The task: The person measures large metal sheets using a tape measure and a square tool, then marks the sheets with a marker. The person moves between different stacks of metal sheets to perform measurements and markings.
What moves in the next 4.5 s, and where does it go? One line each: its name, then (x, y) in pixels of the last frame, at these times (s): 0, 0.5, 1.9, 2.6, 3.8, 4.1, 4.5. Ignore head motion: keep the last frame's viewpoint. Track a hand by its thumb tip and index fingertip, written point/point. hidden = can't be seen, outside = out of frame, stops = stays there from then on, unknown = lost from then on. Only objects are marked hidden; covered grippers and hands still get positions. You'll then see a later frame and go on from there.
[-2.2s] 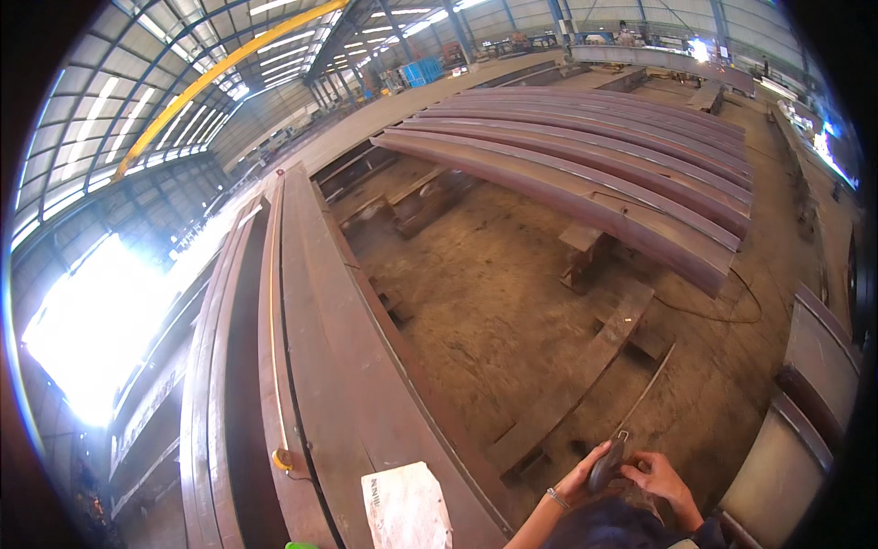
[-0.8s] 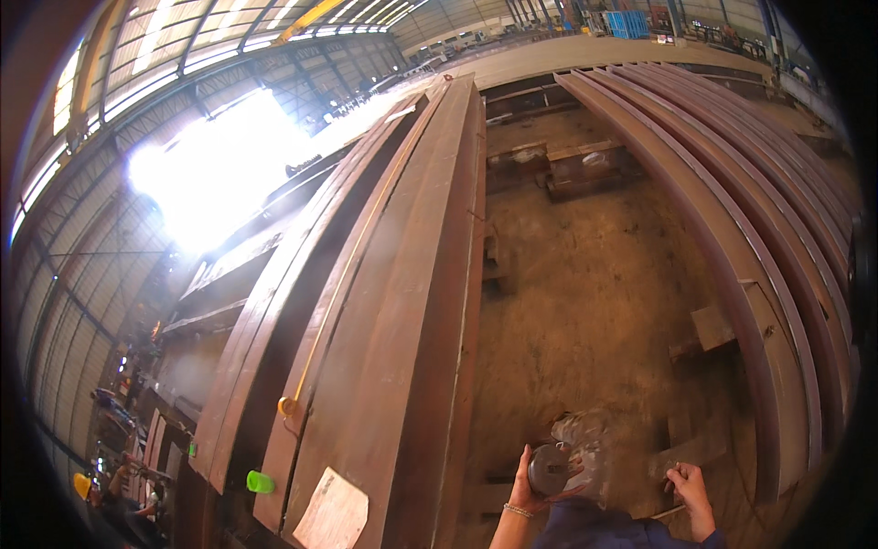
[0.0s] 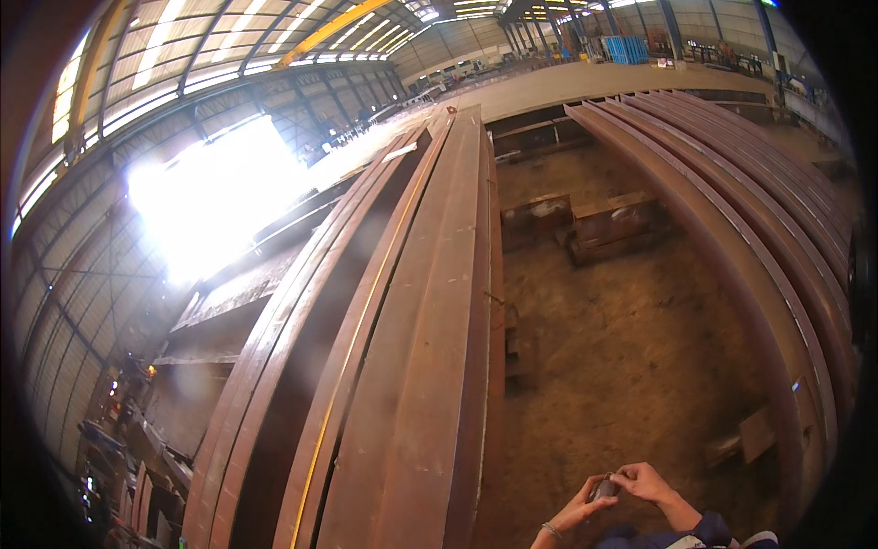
round dark reel tape measure: (605, 491) (614, 416) (520, 259) (517, 209) (503, 161) (516, 145) (521, 134)
left hand: (613, 496)/(607, 478) (624, 425)/(615, 410) (520, 245)/(523, 250) (517, 201)/(519, 208) (499, 160)/(508, 160) (516, 141)/(519, 146) (519, 132)/(520, 135)
right hand: (610, 478)/(614, 482) (635, 376)/(636, 383) (628, 301)/(636, 309) (587, 209)/(592, 211) (574, 188)/(579, 190) (535, 139)/(537, 145) (524, 129)/(523, 132)

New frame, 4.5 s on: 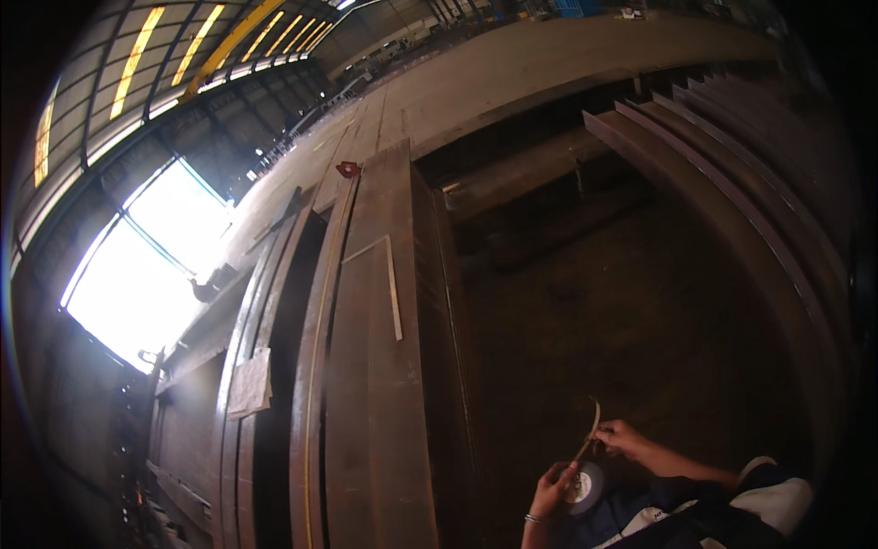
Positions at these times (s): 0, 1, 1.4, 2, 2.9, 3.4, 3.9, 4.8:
round dark reel tape measure: (582, 487) (527, 267) (472, 220) (421, 189) (399, 183) (398, 196) (399, 192) (390, 189)
left hand: (574, 464)/(576, 466) (532, 252)/(525, 262) (475, 215)/(467, 227) (415, 185)/(417, 191) (404, 184)/(397, 189) (401, 202)/(394, 213) (417, 200)/(396, 203) (393, 198)/(387, 200)
right hand: (593, 431)/(587, 440) (544, 200)/(545, 210) (480, 159)/(481, 168) (421, 166)/(422, 178) (398, 164)/(401, 168) (406, 163)/(407, 165) stops

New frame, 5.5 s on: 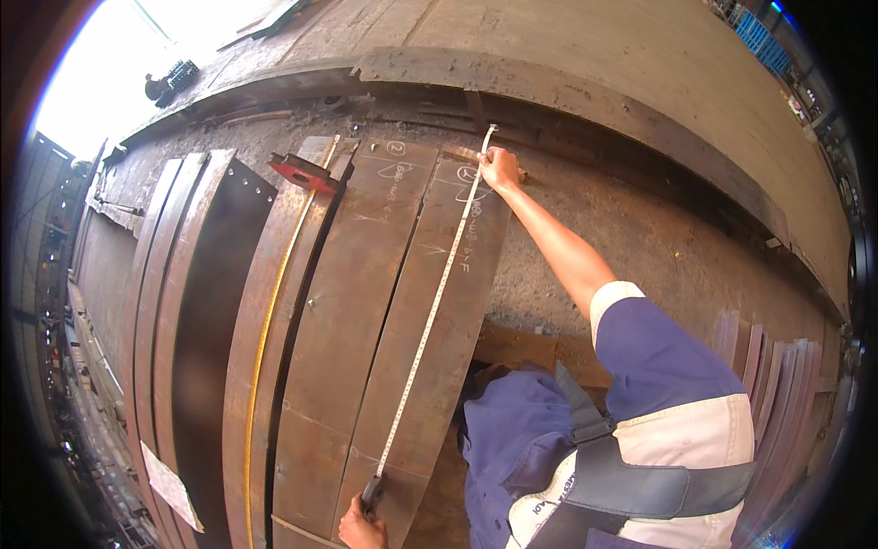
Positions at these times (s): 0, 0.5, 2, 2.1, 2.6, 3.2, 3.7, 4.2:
round dark reel tape measure: (372, 494) (376, 473) (384, 464) (384, 460) (379, 449) (382, 434) (376, 453) (376, 453)
left hand: (375, 509)/(358, 500) (387, 477)/(364, 472) (394, 463)/(380, 453) (394, 459)/(379, 451) (391, 432)/(375, 431) (391, 406)/(378, 398) (450, 299)/(442, 280) (448, 295)/(447, 276)
right hand: (478, 154)/(485, 160) (473, 160)/(488, 165) (451, 232)/(459, 217) (452, 231)/(460, 216) stops

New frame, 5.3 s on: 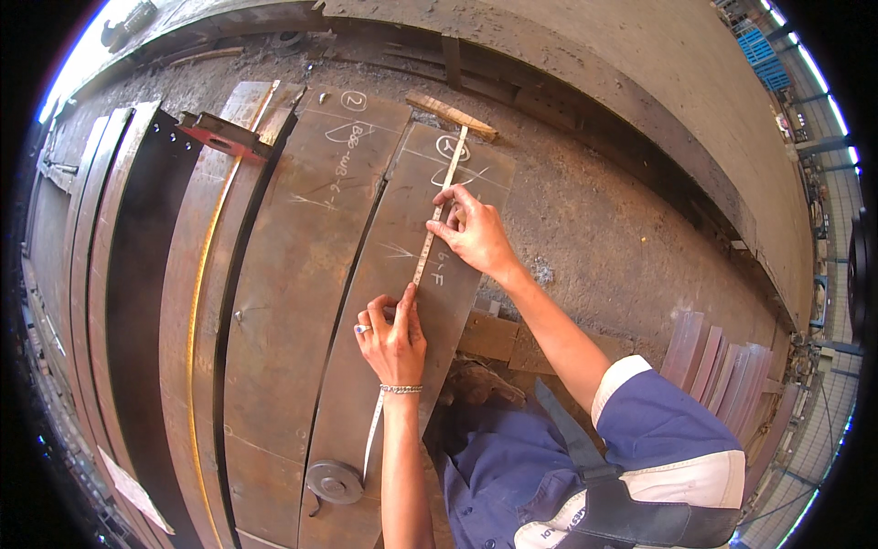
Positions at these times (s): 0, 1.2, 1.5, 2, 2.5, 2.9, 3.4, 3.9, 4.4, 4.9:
red magnetic welding holder: (224, 137) (210, 161) (221, 152) (272, 98) (317, 32) outside (447, 203) (457, 220) (452, 212) (447, 212)
yellow tape measure: (195, 309) (195, 309) (195, 309) (195, 309) (226, 325) (266, 303) stops
right hand: (431, 224)/(443, 204) (234, 170)/(220, 155) (241, 172)/(238, 150) (279, 83)/(290, 92) (349, 18)/(344, 30) outside (464, 213)/(471, 186) (469, 237)/(481, 215) (461, 240)/(473, 210) (457, 242)/(466, 210)

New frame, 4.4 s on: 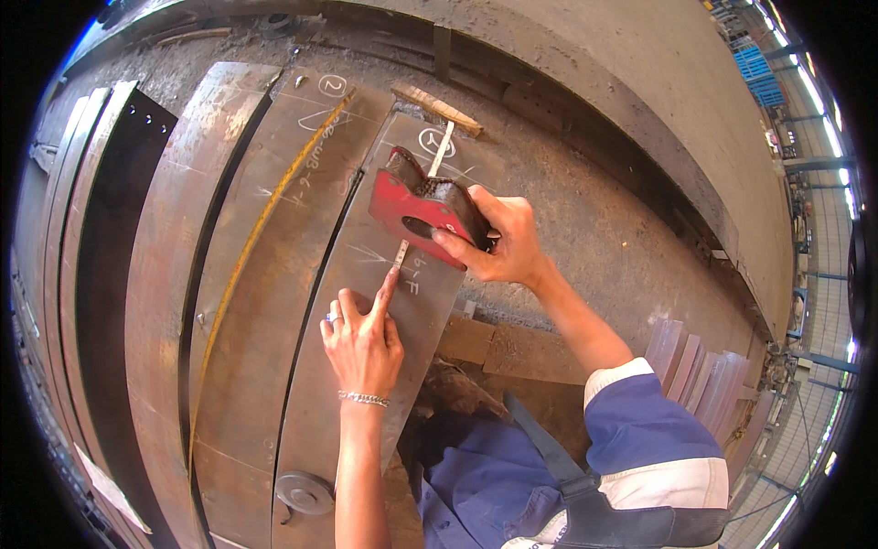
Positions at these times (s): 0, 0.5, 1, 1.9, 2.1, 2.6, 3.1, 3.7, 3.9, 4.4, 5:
L-shaped steel square: (232, 547) (232, 547) (232, 547) (232, 547) (232, 547) (232, 547) (232, 547) (278, 545) outside (240, 517) (222, 476)
left hand: (380, 321)/(393, 269) (381, 321)/(394, 271) (381, 320)/(394, 271) (394, 315)/(392, 281) (391, 341)/(376, 310) (344, 496)/(333, 492) (405, 526)/(402, 525) (462, 477)/(463, 473) (464, 479)/(463, 475) (458, 473)/(457, 470) (464, 462)/(462, 460)
right hand: (436, 239)/(451, 206) (431, 241)/(443, 206) (428, 248)/(436, 213) (427, 243)/(436, 209) (436, 243)/(457, 203) (309, 468)/(274, 423) (291, 525)/(275, 520) (285, 525)/(269, 521) (290, 536)/(276, 529) (243, 504)/(235, 498) (227, 469)/(216, 460)

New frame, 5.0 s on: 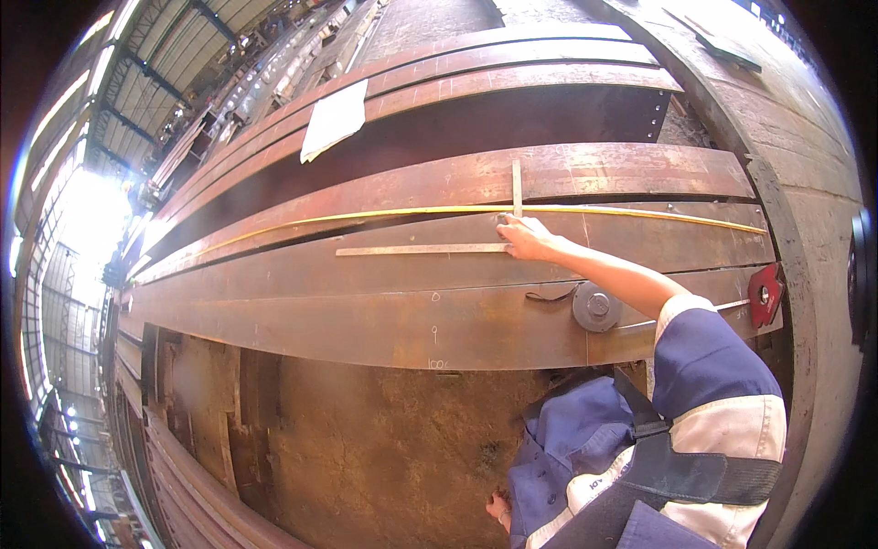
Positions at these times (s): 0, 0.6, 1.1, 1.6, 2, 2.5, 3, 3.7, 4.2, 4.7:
round dark reel tape measure: (597, 306) (595, 306) (593, 309) (580, 321) (562, 330) (519, 338) (409, 330) (248, 322) (208, 317) (179, 312)
left hand: (496, 488)/(497, 486) (521, 494)/(521, 494) (504, 482)/(504, 481) (513, 487)/(514, 484) (496, 488)/(497, 485) (453, 495)/(454, 494) (401, 459)/(404, 457) (358, 473)/(363, 475) (284, 462)/(288, 467) (241, 422)/(246, 429)
right hand: (508, 251)/(509, 240) (606, 326)/(601, 277) (603, 328)/(598, 279) (584, 327)/(584, 307) (570, 335)/(569, 320) (535, 336)/(536, 321) (437, 330)/(439, 316) (271, 310)/(271, 300) (227, 308)/(227, 300) (194, 308)/(195, 302)

